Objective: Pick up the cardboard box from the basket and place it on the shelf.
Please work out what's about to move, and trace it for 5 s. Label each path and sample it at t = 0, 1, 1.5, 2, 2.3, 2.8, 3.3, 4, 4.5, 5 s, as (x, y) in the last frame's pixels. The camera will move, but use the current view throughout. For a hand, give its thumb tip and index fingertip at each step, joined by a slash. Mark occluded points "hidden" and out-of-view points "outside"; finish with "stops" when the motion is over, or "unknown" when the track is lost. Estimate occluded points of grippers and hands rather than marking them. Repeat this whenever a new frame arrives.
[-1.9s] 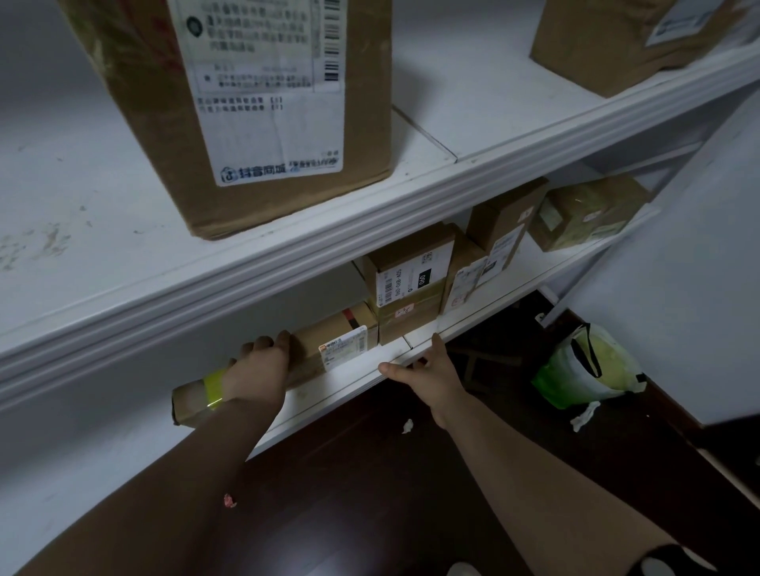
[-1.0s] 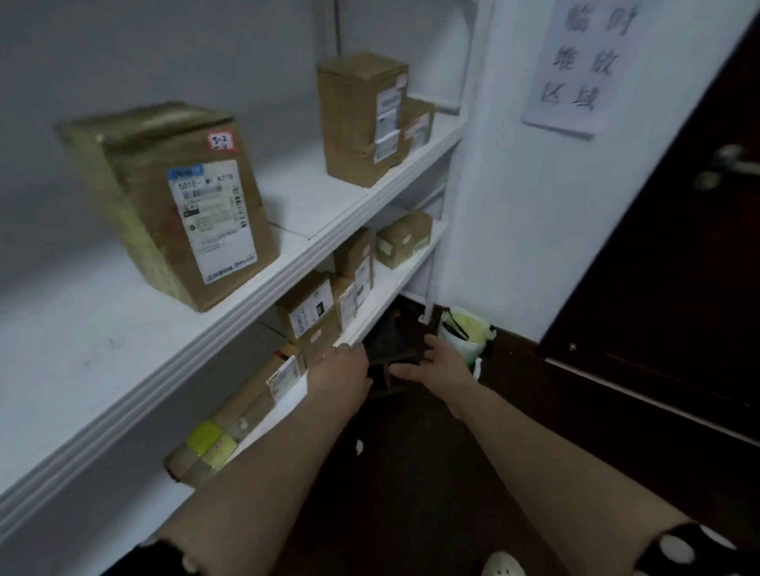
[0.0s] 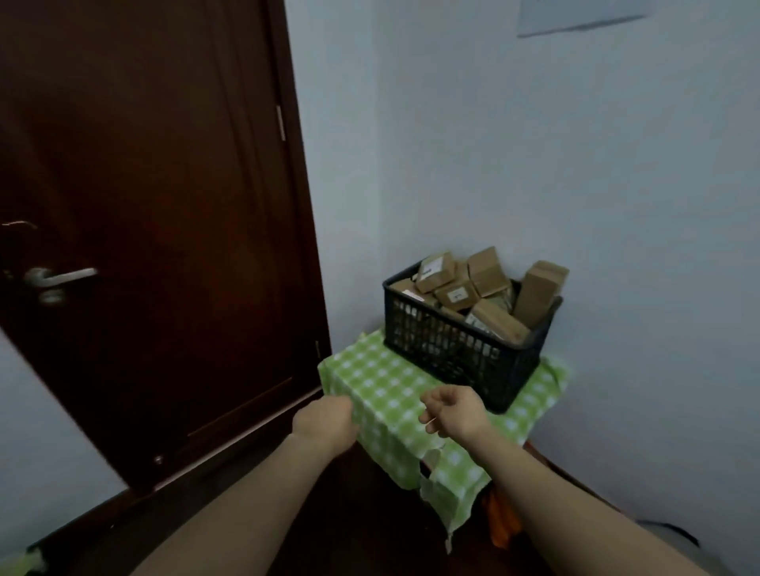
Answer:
tall cardboard box with 060 label: (435, 271) (438, 260) (460, 246) (420, 242) (396, 243) (363, 247) (245, 255) outside outside hidden
left hand: (360, 418)/(349, 409) (452, 263)/(413, 266) (470, 268)/(429, 253) (413, 250)/(405, 247) (393, 252)/(382, 244) (360, 256)/(346, 249) (244, 276)/(220, 263) outside outside unknown
right hand: (428, 400)/(422, 406) (477, 275)/(473, 273) (461, 249)/(464, 254) (437, 253)/(430, 238) (413, 255)/(401, 238) (382, 257)/(369, 240) (282, 274)/(266, 252) (89, 409)/(33, 379) outside unknown

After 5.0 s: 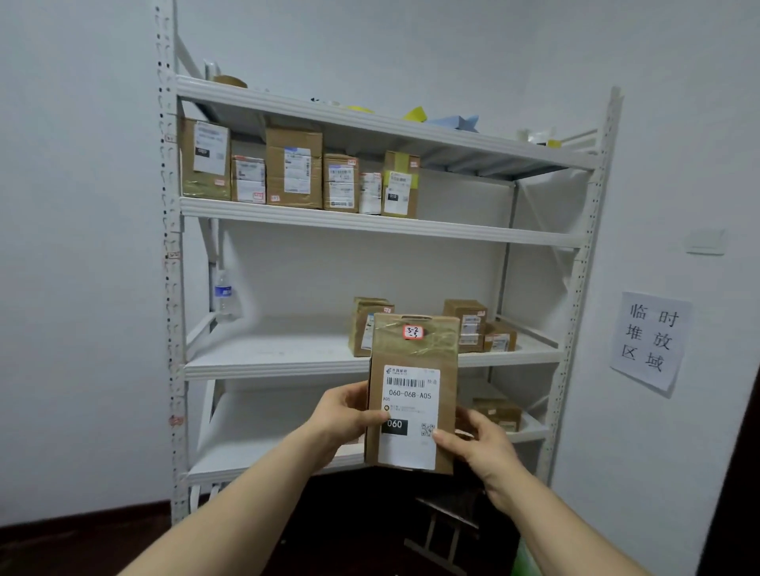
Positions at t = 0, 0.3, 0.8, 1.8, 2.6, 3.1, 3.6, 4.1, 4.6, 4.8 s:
tall cardboard box with 060 label: (412, 393) (347, 392) (318, 354) (313, 319) (332, 325) (335, 325) (335, 325) (335, 325) hidden hidden
left hand: (387, 420)/(391, 394) (328, 423)/(327, 407) (306, 375)/(305, 364) (302, 335)/(300, 326) (320, 341)/(315, 332) (324, 343)/(321, 337) (324, 348)/(317, 340) (356, 385)/(352, 387) (534, 523)/(533, 522) outside
right hand: (433, 442)/(440, 411) (370, 433)/(381, 408) (343, 386)/(342, 370) (323, 343)/(324, 330) (337, 354)/(347, 342) (345, 359)/(348, 350) (348, 362)/(353, 353) (377, 394)/(389, 390) (572, 559)/(593, 564) outside

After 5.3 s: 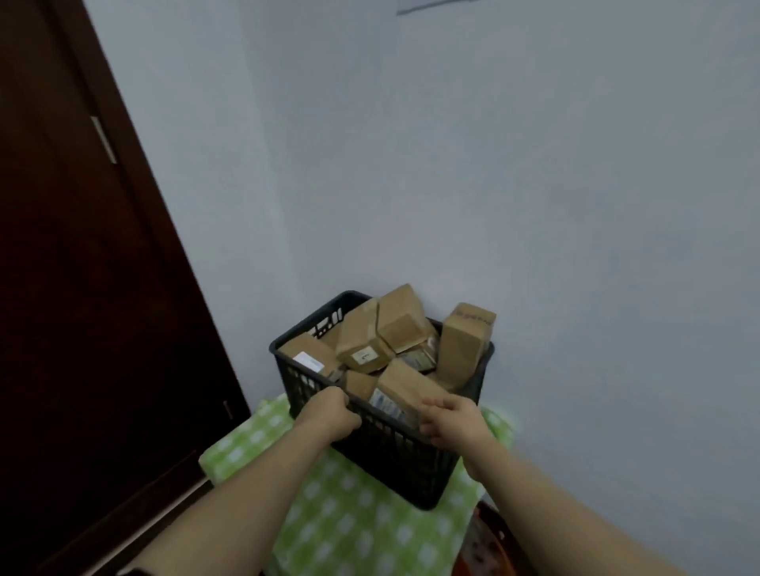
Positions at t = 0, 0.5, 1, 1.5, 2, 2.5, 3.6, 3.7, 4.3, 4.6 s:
small cardboard box with 5-1-8 sticker: (404, 317) (400, 314) (404, 315) (333, 276) (260, 276) (205, 325) (127, 282) (126, 284) (101, 292) (33, 333)
left hand: (358, 422)/(345, 422) (384, 327)/(383, 312) (397, 294)/(391, 296) (352, 264)/(332, 286) (268, 313)/(269, 298) (161, 329)/(171, 323) (124, 300)/(125, 290) (122, 302)/(122, 291) (94, 312)/(97, 299) (23, 370)/(12, 347)
right hand: (421, 412)/(420, 411) (418, 322)/(421, 324) (411, 310)/(412, 316) (353, 269)/(348, 263) (271, 287)/(266, 268) (233, 274)/(234, 257) (153, 293)/(147, 297) (147, 295)/(144, 299) (128, 304)/(122, 310) (63, 321)/(65, 320)

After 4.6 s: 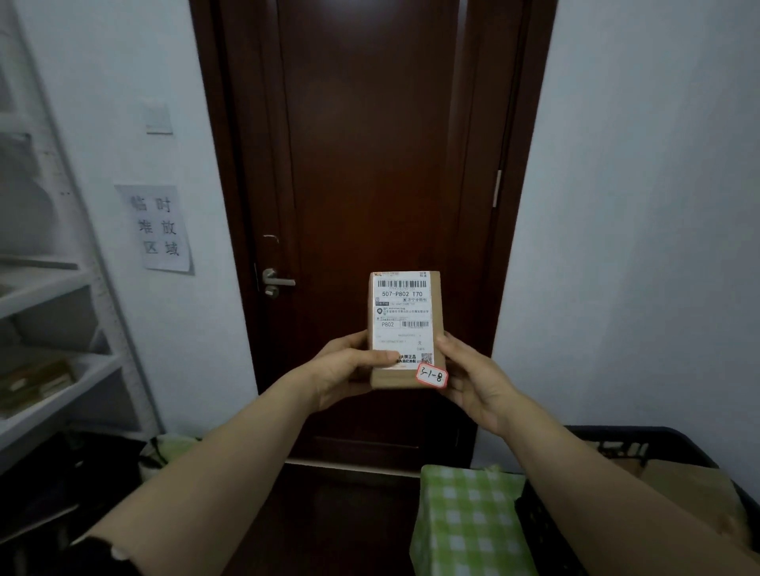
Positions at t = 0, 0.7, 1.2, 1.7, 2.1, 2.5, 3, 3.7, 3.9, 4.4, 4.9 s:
small cardboard box with 5-1-8 sticker: (406, 329) outside hidden hidden outside outside outside outside outside outside outside
left hand: (397, 362)/(397, 338) outside unknown
right hand: (433, 342)/(428, 333) outside/(5, 413) unknown

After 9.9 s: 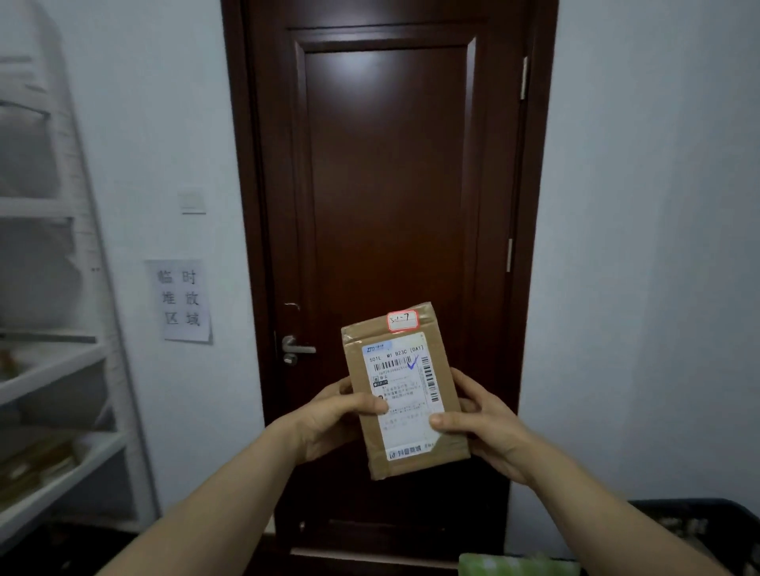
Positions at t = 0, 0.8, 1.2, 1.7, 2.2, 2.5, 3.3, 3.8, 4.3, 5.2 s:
cardboard box with blue check mark and 5-1-7 sticker: (404, 391) (35, 411) outside outside outside outside outside outside outside outside
left hand: (391, 414)/(393, 385) (15, 441)/(35, 413) outside outside outside outside outside outside outside outside
right hand: (425, 433)/(437, 372) (74, 447)/(99, 378) outside outside outside outside outside outside outside outside

